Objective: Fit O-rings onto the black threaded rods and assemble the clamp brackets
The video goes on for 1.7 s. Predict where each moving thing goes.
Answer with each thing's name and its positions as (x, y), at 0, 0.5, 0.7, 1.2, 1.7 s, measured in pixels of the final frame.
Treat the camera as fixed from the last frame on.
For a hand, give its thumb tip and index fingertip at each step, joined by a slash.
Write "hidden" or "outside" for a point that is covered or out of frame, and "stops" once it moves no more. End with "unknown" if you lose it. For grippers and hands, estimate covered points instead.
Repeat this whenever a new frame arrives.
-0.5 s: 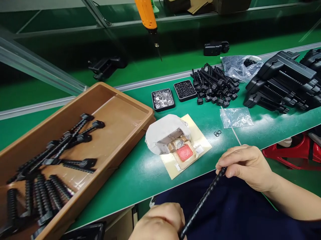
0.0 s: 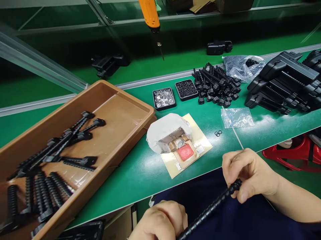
black threaded rod: (208, 211) (214, 213) (224, 211) (230, 210) (222, 224)
right hand: (243, 216)/(232, 179) outside/(215, 211) outside/(207, 224) (207, 193)/(202, 192) (210, 239)/(204, 198)

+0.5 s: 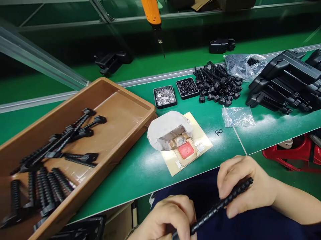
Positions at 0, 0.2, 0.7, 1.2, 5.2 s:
black threaded rod: (213, 211) (224, 209) (229, 208) (221, 221) hidden
left hand: outside outside (202, 201)/(202, 181) (206, 206)/(206, 198) unknown
right hand: outside/(214, 209) outside/(207, 220) (207, 191)/(202, 189) (209, 236)/(204, 196) (222, 221)/(218, 201)

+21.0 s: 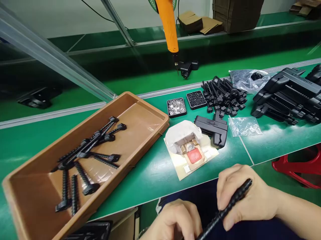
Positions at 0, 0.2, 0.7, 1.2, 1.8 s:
black threaded rod: (223, 213) (228, 209) (239, 211) (227, 221) (225, 230)
right hand: outside/(223, 212) outside/(219, 214) (216, 194)/(209, 194) (215, 207)/(210, 193) (219, 213)/(213, 207)

